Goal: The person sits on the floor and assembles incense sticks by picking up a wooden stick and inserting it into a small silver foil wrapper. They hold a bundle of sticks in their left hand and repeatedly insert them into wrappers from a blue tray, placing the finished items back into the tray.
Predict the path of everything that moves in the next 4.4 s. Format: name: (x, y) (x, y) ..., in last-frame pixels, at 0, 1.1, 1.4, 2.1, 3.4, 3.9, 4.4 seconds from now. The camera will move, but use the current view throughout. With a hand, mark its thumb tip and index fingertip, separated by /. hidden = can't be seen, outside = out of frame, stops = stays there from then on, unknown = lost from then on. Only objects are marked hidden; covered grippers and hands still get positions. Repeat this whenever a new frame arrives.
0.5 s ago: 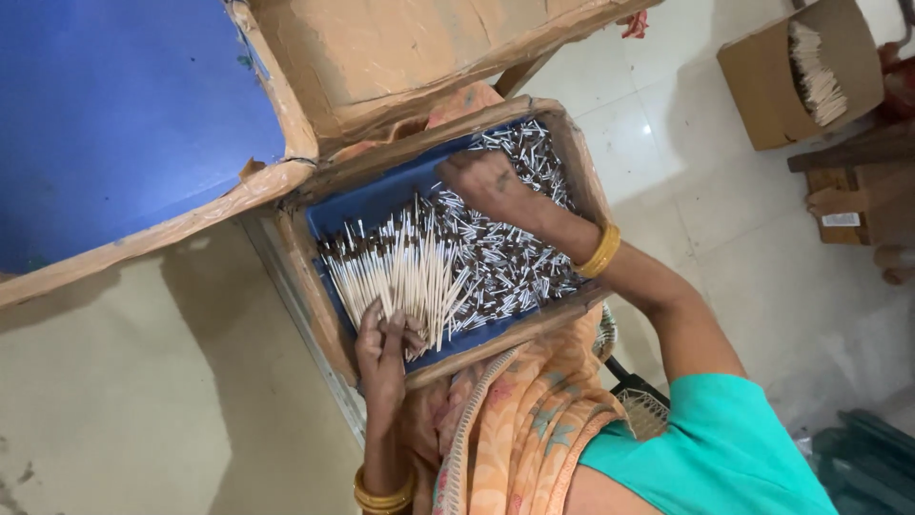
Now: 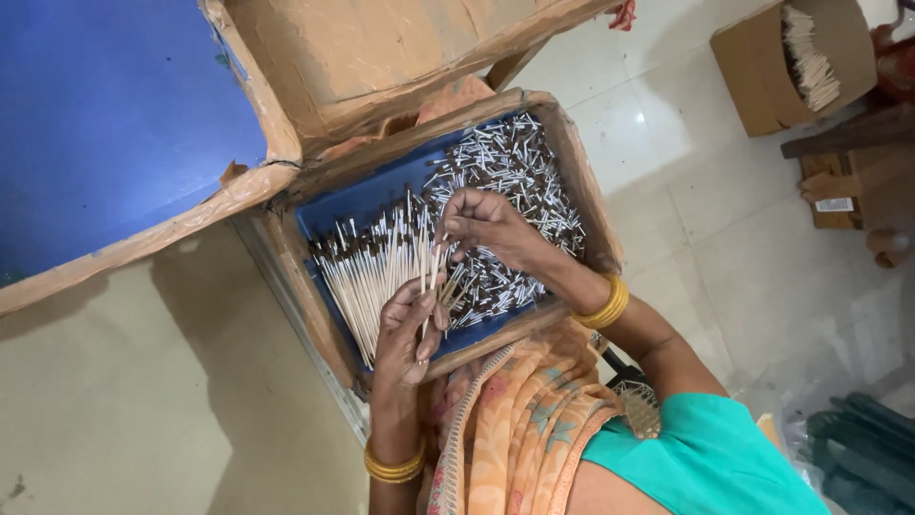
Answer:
bundle of wooden sticks: (376, 276) (376, 276) (376, 276) (376, 276) hidden (511, 252) (451, 272)
left hand: (427, 295)/(440, 279) (386, 312)/(381, 287) (413, 300)/(437, 284) (402, 311)/(401, 299) unknown
right hand: (449, 221)/(449, 227) (436, 172)/(431, 165) (433, 223)/(433, 230) (432, 240)/(422, 231) (482, 243)/(479, 230) (464, 238)/(455, 213) (431, 202)/(407, 198)

